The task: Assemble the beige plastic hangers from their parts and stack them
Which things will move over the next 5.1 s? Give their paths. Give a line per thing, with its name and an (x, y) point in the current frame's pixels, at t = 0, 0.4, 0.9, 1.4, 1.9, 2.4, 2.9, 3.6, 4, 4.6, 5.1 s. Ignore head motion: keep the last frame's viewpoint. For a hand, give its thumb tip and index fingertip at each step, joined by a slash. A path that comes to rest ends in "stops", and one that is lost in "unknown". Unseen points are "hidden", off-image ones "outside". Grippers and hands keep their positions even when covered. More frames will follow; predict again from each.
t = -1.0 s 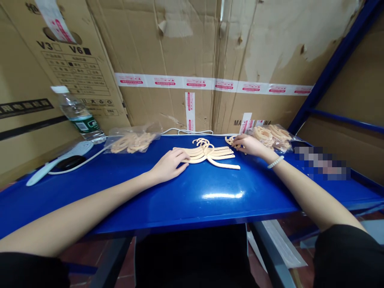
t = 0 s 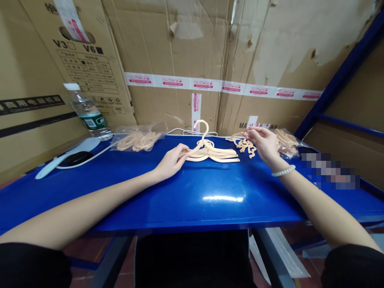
beige plastic hanger: (203, 142) (200, 138) (202, 143) (204, 149) (203, 146) (201, 134) (207, 169) (205, 156) (205, 149) (207, 161) (206, 158)
small beige plastic hook piece: (241, 134) (240, 129) (245, 134) (241, 138) (244, 137) (252, 127) (255, 167) (246, 162) (247, 160) (252, 168) (250, 163)
left hand: (188, 154)/(188, 153) (186, 151)/(189, 149) (185, 151)/(188, 150) (185, 152)/(189, 151) (186, 153)/(191, 152) (190, 152)/(190, 147) (186, 170)/(185, 173) (187, 159)/(185, 161) (185, 153)/(187, 156) (187, 162)/(185, 165) (185, 158)/(184, 160)
right hand: (250, 129)/(250, 129) (237, 144)/(243, 132) (235, 145)/(238, 146) (230, 149)/(235, 149) (231, 149)/(237, 147) (241, 133)/(239, 131) (258, 169)/(254, 167) (248, 164)/(249, 162) (248, 161)/(249, 159) (252, 172)/(255, 168) (249, 163)/(249, 161)

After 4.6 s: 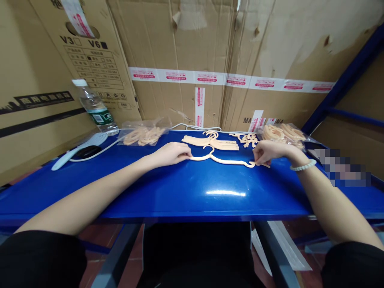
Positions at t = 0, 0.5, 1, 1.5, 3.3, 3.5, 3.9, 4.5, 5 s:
beige plastic hanger: (211, 145) (211, 145) (211, 145) (211, 145) (201, 141) (199, 140) (204, 133) (207, 137) (208, 140)
small beige plastic hook piece: hidden hidden hidden (253, 136) (254, 128) (251, 127) (248, 126) (255, 132) (249, 135)
left hand: (191, 156)/(190, 159) (189, 153)/(188, 155) (179, 153)/(183, 156) (181, 145)/(187, 141) (183, 144)/(188, 142) (181, 146)/(188, 144) (183, 146)/(191, 142) stops
right hand: (256, 167)/(259, 164) (253, 158)/(253, 156) (256, 138)/(256, 139) (253, 140)/(249, 137) (259, 128)/(255, 121) (259, 123)/(258, 123) (247, 134)/(252, 124) (240, 140)/(244, 141) (237, 146)/(242, 143)

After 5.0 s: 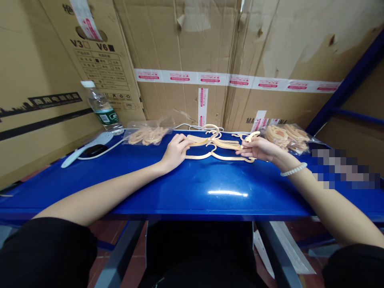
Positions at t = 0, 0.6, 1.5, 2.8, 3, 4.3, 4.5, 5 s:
beige plastic hanger: (211, 140) (211, 140) (212, 138) (211, 157) stops
small beige plastic hook piece: (252, 135) (253, 134) (269, 124) (257, 162) stops
left hand: (188, 144)/(194, 144) (187, 144)/(194, 144) (185, 144)/(190, 145) (183, 157)/(183, 160) (183, 158)/(183, 160) (189, 149)/(190, 151) stops
right hand: (240, 146)/(244, 144) (241, 145)/(245, 143) (259, 123)/(256, 125) (256, 165)/(257, 162) (256, 166)/(256, 162) (246, 144)/(245, 146) (240, 146)/(238, 145) (237, 149)/(236, 149)

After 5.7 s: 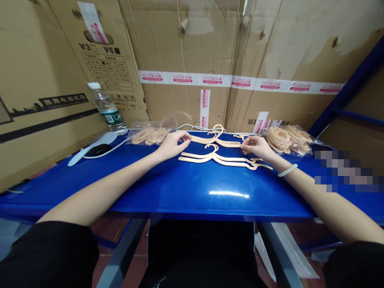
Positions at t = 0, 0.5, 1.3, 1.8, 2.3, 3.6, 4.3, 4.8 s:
beige plastic hanger: (215, 139) (212, 130) (206, 135) (208, 136) (208, 136) (212, 141) (214, 143) (212, 161)
small beige plastic hook piece: hidden hidden (247, 141) (247, 141) (248, 130) (252, 136) (271, 132) (260, 165)
left hand: (189, 141)/(191, 140) (195, 143)/(196, 133) (195, 146)/(198, 145) (195, 147)/(198, 146) (195, 146)/(198, 145) (196, 149)/(200, 148) (195, 150)/(194, 151) (195, 164)/(193, 166)
right hand: (238, 147)/(244, 145) (240, 140)/(246, 140) (251, 147)/(247, 145) (253, 143)/(251, 145) (252, 132)/(255, 133) (236, 145)/(243, 144) (262, 134)/(259, 135) (258, 165)/(257, 164)

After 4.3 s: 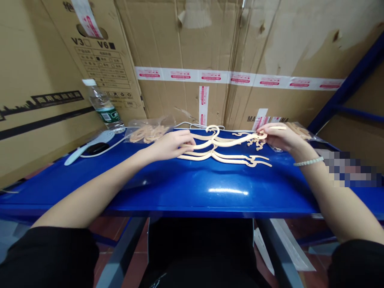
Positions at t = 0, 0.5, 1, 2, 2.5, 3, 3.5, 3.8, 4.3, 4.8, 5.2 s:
beige plastic hanger: (213, 141) (211, 159) (211, 159) stops
beige plastic hanger: (214, 138) (214, 138) (214, 138) (214, 138) (214, 138) (214, 138) (213, 138) (213, 138) (213, 138) (210, 135) (212, 127)
small beige plastic hook piece: (271, 129) (260, 162) (261, 164) (259, 157) stops
small beige plastic hook piece: hidden hidden hidden hidden hidden hidden hidden hidden (250, 138) (248, 133) (248, 126)
left hand: (194, 148)/(193, 149) (195, 162)/(192, 164) (194, 159)/(191, 162) (192, 155)/(189, 155) (184, 141)/(188, 141) (185, 140)/(191, 138) (189, 140)/(192, 135) (188, 138)/(192, 135) (190, 142)/(193, 141) (189, 141)/(190, 142) (188, 139)/(189, 141)
right hand: (262, 131)/(259, 132) (258, 163)/(257, 161) (257, 167)/(258, 164) (252, 145)/(249, 148) (262, 134)/(258, 136) (256, 140)/(252, 142) (239, 145)/(233, 144) (241, 141)/(235, 140) (252, 144)/(248, 146) (250, 133)/(248, 133) (254, 126)/(253, 128)

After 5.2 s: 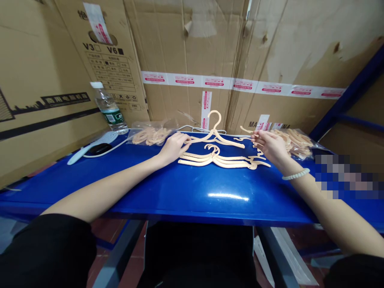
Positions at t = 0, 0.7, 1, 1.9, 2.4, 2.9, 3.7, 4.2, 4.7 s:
beige plastic hanger: (214, 132) (215, 138) (215, 139) (215, 135) (215, 149) (213, 165) (213, 160) stops
small beige plastic hook piece: (249, 131) (255, 128) (251, 133) (262, 127) (272, 134) (263, 166) stops
left hand: (190, 143)/(190, 144) (191, 145)/(190, 147) (191, 144)/(190, 147) (190, 149)/(193, 147) (180, 155)/(183, 156) (183, 165)/(183, 167) (183, 156)/(184, 157) (179, 158)/(180, 158) (177, 154)/(178, 154)
right hand: (256, 132)/(254, 134) (245, 140)/(247, 141) (243, 144)/(247, 144) (248, 137)/(252, 134) (265, 138)/(262, 138) (260, 169)/(260, 166) (257, 165)/(257, 161) (254, 154)/(257, 154) (253, 147)/(259, 149)

